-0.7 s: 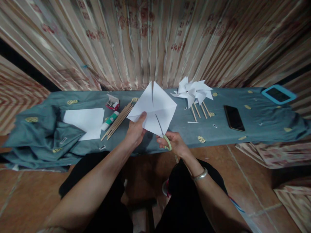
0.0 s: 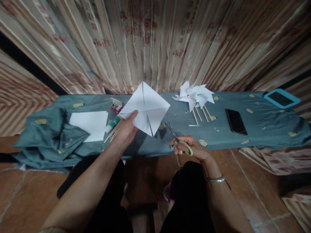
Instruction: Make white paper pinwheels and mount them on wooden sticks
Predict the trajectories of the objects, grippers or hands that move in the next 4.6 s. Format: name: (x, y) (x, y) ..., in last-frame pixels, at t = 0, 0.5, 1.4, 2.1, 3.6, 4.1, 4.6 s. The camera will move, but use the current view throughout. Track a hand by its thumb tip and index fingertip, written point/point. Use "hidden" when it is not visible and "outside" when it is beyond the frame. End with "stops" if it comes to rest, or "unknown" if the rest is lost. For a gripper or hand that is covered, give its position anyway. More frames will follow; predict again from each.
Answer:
white paper square with diagonal slits: (145, 109) (160, 134) (159, 120) (147, 108) (150, 112) (151, 112) (155, 115)
green-handled scissors: (176, 139) (184, 130) (179, 126) (164, 141) (164, 138) stops
left hand: (141, 110)/(138, 107) (155, 128)/(152, 125) (164, 127)/(159, 119) (149, 116)/(143, 107) (152, 121)/(148, 114) (154, 123)/(149, 115) (155, 124)/(152, 116)
right hand: (175, 144)/(171, 145) (174, 138)/(175, 130) (168, 127)/(170, 124) (158, 150)/(159, 150) (158, 149)/(159, 146) stops

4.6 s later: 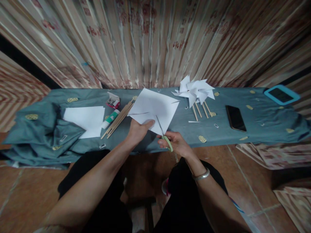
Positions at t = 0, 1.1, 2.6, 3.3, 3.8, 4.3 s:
white paper square with diagonal slits: (154, 111) (154, 112) (152, 121) stops
green-handled scissors: (163, 135) (163, 134) (180, 123) (177, 123) (180, 124) (180, 124)
green and white glue stick: (113, 116) (113, 116) (113, 116) (110, 116) (143, 125) (156, 117)
white glue stick cap: (105, 124) (105, 124) (105, 124) (98, 124) (131, 130) (127, 124)
left hand: (154, 120)/(150, 112) (155, 122)/(151, 114) (146, 129)/(143, 128) (107, 123)/(107, 118) (137, 133)/(137, 127) (131, 124)/(130, 121)
right hand: (156, 145)/(157, 140) (156, 144)/(160, 142) (180, 129)/(184, 127) (169, 126)/(169, 121) (151, 123)/(152, 124) (156, 115)/(157, 118)

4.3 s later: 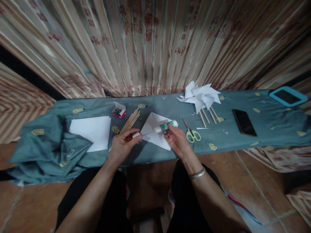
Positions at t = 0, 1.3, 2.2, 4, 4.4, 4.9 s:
green and white glue stick: (166, 127) (172, 121) (167, 120) (167, 121) (165, 122) (169, 122)
white glue stick cap: (137, 135) (116, 128) stops
left hand: (141, 136)/(139, 131) (164, 151)/(165, 139) stops
right hand: (167, 125)/(167, 127) (166, 123)/(168, 123) (160, 124)/(162, 125) (161, 124)/(163, 124) (159, 126)/(162, 126) (163, 126)/(166, 127)

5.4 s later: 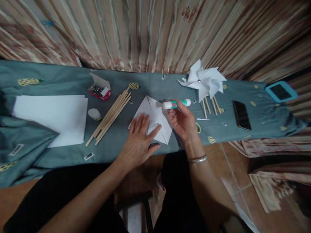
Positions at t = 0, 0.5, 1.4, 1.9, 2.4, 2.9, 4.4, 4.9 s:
white paper square with diagonal slits: (153, 118) (153, 118) (153, 118) (153, 118) (153, 118) (157, 120) (161, 124) (161, 124)
green and white glue stick: (176, 104) (171, 114) (155, 126) (150, 128) (100, 114) (96, 115) stops
white glue stick cap: (94, 115) (93, 113) (130, 132) (132, 134) (80, 125) (81, 127) stops
left hand: (158, 145)/(161, 127) (95, 116)/(98, 107) (134, 138)/(130, 126) (137, 141)/(133, 128) (97, 124)/(94, 117) (142, 141)/(147, 134) (155, 142)/(160, 138) (156, 141)/(162, 138)
right hand: (178, 100)/(174, 102) (174, 111)/(169, 110) (156, 128)/(155, 124) (149, 133)/(149, 127) (150, 130)/(149, 122) (173, 133)/(165, 127) (165, 136)/(164, 136) (167, 135)/(165, 135)

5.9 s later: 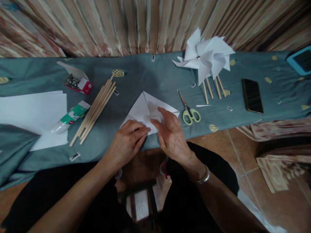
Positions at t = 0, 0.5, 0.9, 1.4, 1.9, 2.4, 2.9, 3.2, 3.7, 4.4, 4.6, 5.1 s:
white paper square with diagonal slits: (150, 117) (149, 118) (149, 121) (145, 122) (143, 122) (139, 119) (139, 119) (138, 118) (137, 117) (136, 116) (135, 113) (134, 117)
left hand: (147, 134)/(152, 131) (148, 136)/(151, 133) (140, 131)/(143, 128) (146, 145)/(148, 138) (142, 140)/(145, 137) (141, 138)/(146, 132) (140, 137)/(144, 134) (140, 137)/(144, 133) (140, 137)/(144, 133) (140, 138)/(144, 134) stops
right hand: (159, 131)/(147, 122) (153, 131)/(143, 123) (169, 119)/(163, 104) (167, 130)/(156, 121) (163, 131)/(155, 123) (150, 124)/(149, 125) (151, 124)/(149, 125) (151, 124)/(148, 125) (153, 125)/(143, 120) (146, 128)/(137, 123) (144, 127)/(138, 125) (149, 127)/(138, 120)

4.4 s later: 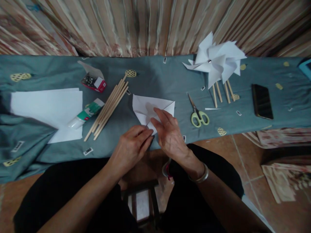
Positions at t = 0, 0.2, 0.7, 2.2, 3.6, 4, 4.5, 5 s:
white paper square with diagonal slits: (152, 115) (151, 114) (151, 115) (151, 121) (154, 126) stops
left hand: (151, 137)/(155, 134) (151, 138)/(155, 133) (149, 138)/(155, 135) (157, 142)/(157, 139) (150, 147)/(156, 140) (150, 147)/(155, 142) stops
right hand: (156, 128)/(147, 123) (154, 127)/(148, 125) (160, 127)/(148, 120) (179, 128)/(171, 123) (160, 135)/(161, 136) (161, 135)/(161, 135) (160, 136)/(159, 135) (161, 137)/(153, 130)

